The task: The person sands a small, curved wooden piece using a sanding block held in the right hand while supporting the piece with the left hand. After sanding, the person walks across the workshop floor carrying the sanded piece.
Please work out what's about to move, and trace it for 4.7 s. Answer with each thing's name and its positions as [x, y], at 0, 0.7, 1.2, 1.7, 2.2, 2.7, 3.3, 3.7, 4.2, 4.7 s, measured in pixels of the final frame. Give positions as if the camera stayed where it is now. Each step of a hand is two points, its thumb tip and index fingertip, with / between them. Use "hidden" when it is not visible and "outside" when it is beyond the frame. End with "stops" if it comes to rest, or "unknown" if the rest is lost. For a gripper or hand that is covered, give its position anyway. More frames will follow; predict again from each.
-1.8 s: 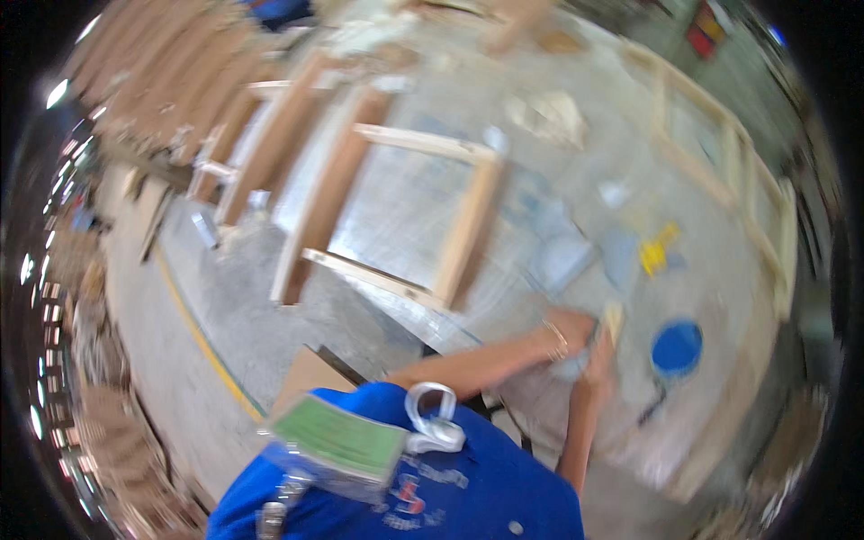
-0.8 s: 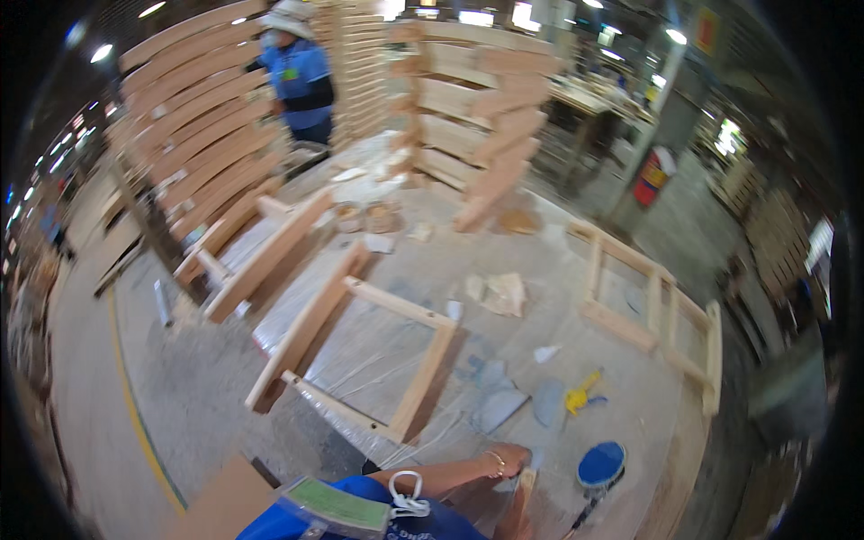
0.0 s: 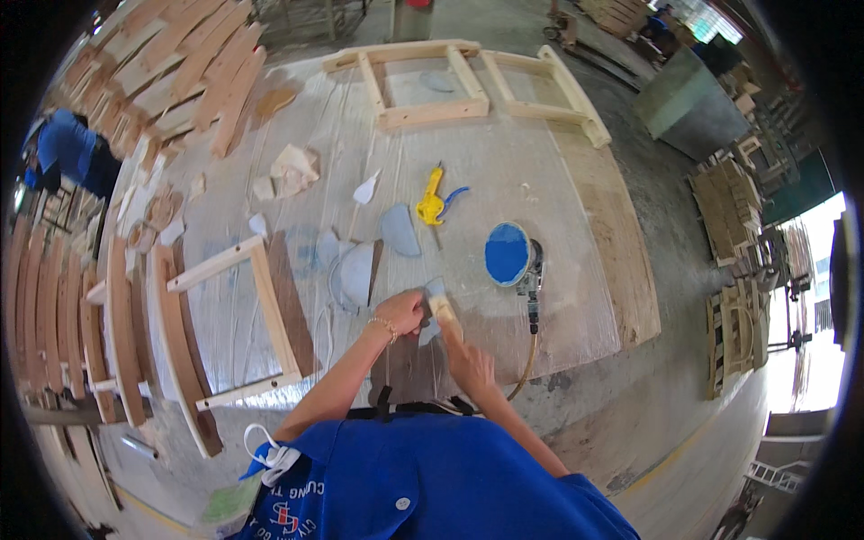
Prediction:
wooden-handled wire brush: [447, 320] [450, 326] [449, 307] [448, 289] [433, 312] [446, 322] [440, 282] [434, 287] [484, 329] [476, 324]
gray-blue half-round sandpaper: [432, 305] hidden hidden hidden [420, 308] [418, 308] [427, 298] [427, 309] [419, 289] [385, 243]
left hand: [421, 309]/[416, 312] [423, 299]/[419, 301] [446, 291]/[446, 296] [441, 312]/[436, 308] [417, 307]/[414, 305] [411, 308]/[410, 306] [417, 305]/[414, 302] [418, 304]/[415, 303] [413, 296]/[403, 310] [352, 237]/[336, 238]
right hand: [451, 347]/[442, 321] [443, 333]/[436, 304] [397, 290]/[385, 268] [453, 318]/[450, 296] [439, 337]/[429, 307] [449, 346]/[445, 322] [445, 312]/[440, 285] [438, 324]/[433, 294] [478, 350]/[496, 325] [470, 344]/[490, 317]

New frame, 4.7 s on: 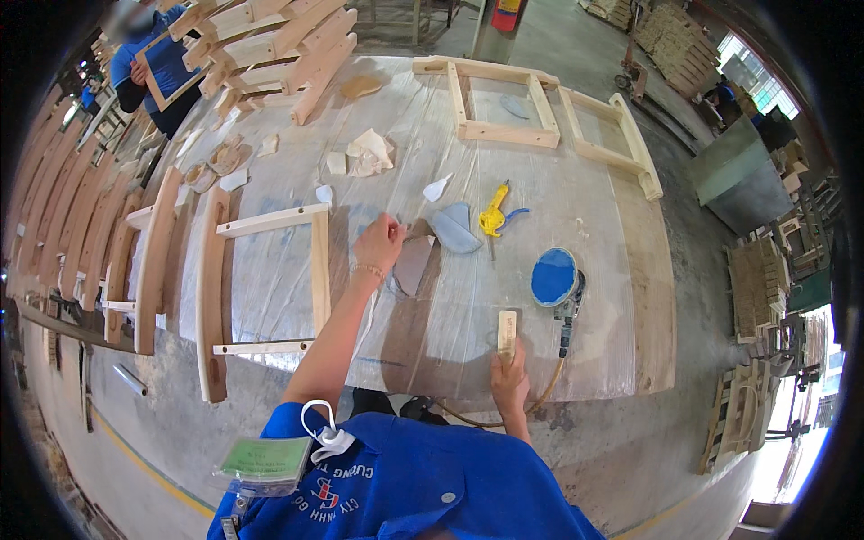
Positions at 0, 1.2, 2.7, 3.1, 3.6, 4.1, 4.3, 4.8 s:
purplish-gray half-round sandpaper: [412, 263] [404, 261] [438, 221] [438, 221] [438, 221] [438, 221] [438, 221] hidden
worn gray half-round sandpaper: hidden hidden [395, 260] [393, 265] [390, 261] [376, 216] [383, 216] [433, 221]
left hand: [410, 230]/[395, 228] [398, 281]/[389, 268] [439, 249]/[457, 268] [400, 273]/[393, 259] [405, 254]/[388, 248] [370, 223]/[372, 224] [374, 224]/[376, 226] [418, 223]/[413, 228]

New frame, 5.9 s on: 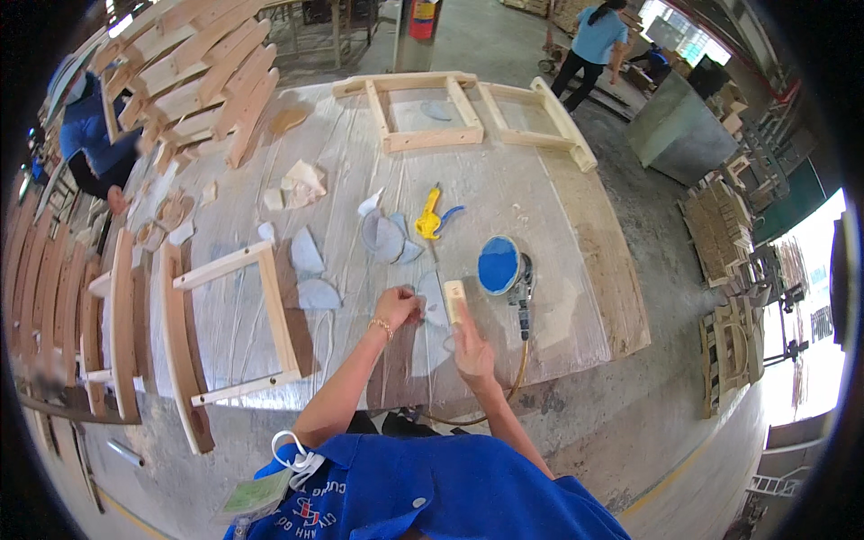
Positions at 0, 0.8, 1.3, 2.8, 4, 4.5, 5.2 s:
wooden-handled wire brush: [459, 308] [443, 303] [439, 306] [452, 300] [445, 337] [448, 310] [450, 334]
right hand: [457, 334]/[463, 305] [442, 334]/[444, 305] [438, 337]/[440, 304] [450, 329]/[455, 302] [444, 350]/[444, 322] [452, 331]/[453, 302] [449, 350]/[450, 326]

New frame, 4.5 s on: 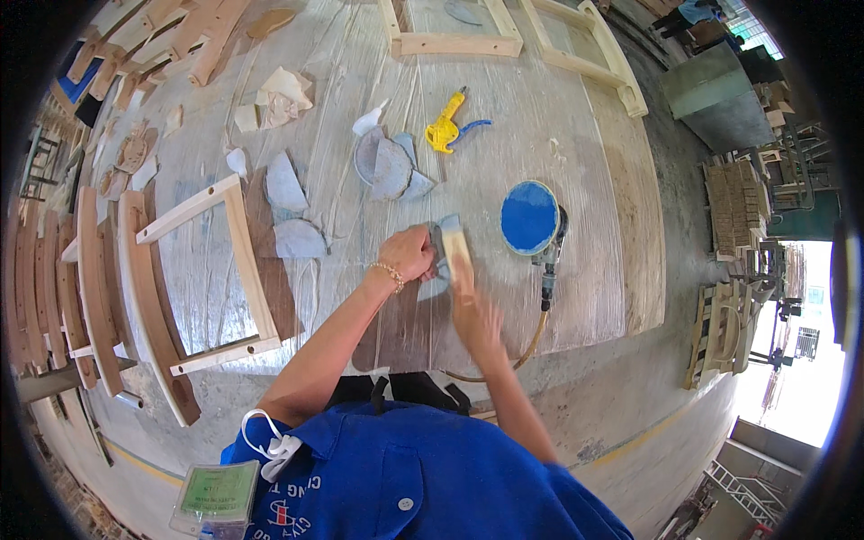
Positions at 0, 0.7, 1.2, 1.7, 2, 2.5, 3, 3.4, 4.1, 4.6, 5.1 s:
wooden-handled wire brush: [458, 259] [456, 288] [458, 248] [466, 236] [497, 305] [483, 242] [461, 269] [460, 253] [462, 286] [463, 244] [462, 233]
pale blue half-round sandpaper: [444, 244] [447, 244] [447, 246] [449, 248] [447, 248] [453, 262] [446, 244] [446, 251] stops
left hand: [432, 249]/[425, 248] [429, 249]/[422, 245] [433, 244]/[426, 240] [434, 244]/[428, 246] [435, 249]/[424, 251] [437, 262]/[429, 270] [435, 250]/[427, 248] stops
right hand: [459, 285]/[464, 250] [453, 307]/[457, 277] [455, 294]/[458, 260] [458, 268]/[466, 238] [494, 314]/[503, 292] [469, 256]/[494, 217] [463, 288]/[463, 254] [458, 280]/[456, 249] [459, 301]/[461, 269] [453, 272]/[458, 239] [458, 272]/[461, 236]

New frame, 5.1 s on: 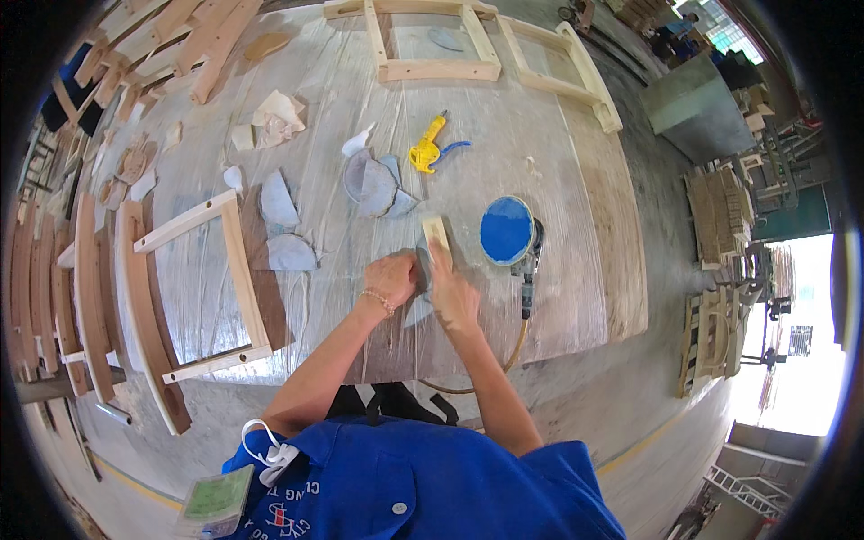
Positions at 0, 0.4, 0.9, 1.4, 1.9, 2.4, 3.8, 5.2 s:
wooden-handled wire brush: [439, 247] [433, 250] [436, 300] [439, 272] [449, 247] [439, 256] [465, 317] [458, 280]
pale blue half-round sandpaper: [424, 267] [423, 264] [430, 252] [432, 248] [438, 259] [431, 259] [389, 191] [379, 191]
blue-gray half-round sandpaper: [290, 252] [290, 252] [290, 252] [290, 252] [290, 252] [290, 252] [290, 252] [416, 259]
left hand: [414, 269]/[407, 268] [414, 265]/[409, 265] [412, 266]/[409, 263] [417, 266]/[415, 263] [416, 268]/[416, 263] [417, 264]/[414, 260] [386, 213]/[375, 221] [403, 267]/[394, 266]
right hand: [437, 285]/[438, 250] [433, 286]/[432, 255] [435, 313]/[435, 285] [440, 282]/[440, 255] [447, 275]/[449, 247] [438, 285]/[438, 256] [465, 342]/[468, 318] [456, 308]/[462, 280]

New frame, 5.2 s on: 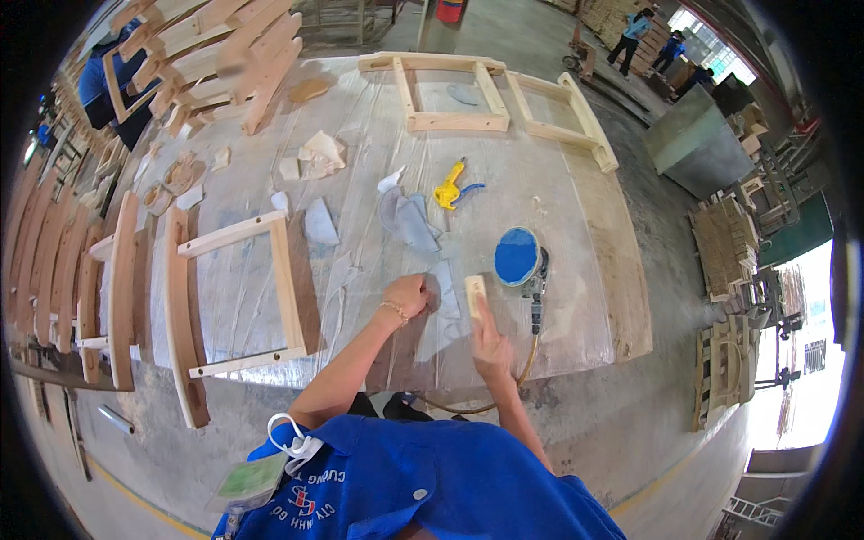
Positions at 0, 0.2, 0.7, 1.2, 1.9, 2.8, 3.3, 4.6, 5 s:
wooden-handled wire brush: [478, 302] [446, 316] [448, 284] [446, 278] [452, 281] [451, 287] [452, 322] [472, 359] [474, 300]
right hand: [475, 328]/[481, 303] [448, 337]/[449, 310] [441, 308]/[441, 281] [437, 308]/[439, 276] [449, 301]/[451, 274] [449, 304]/[453, 279] [450, 340]/[450, 314] [470, 380]/[476, 354] [469, 300]/[475, 287]

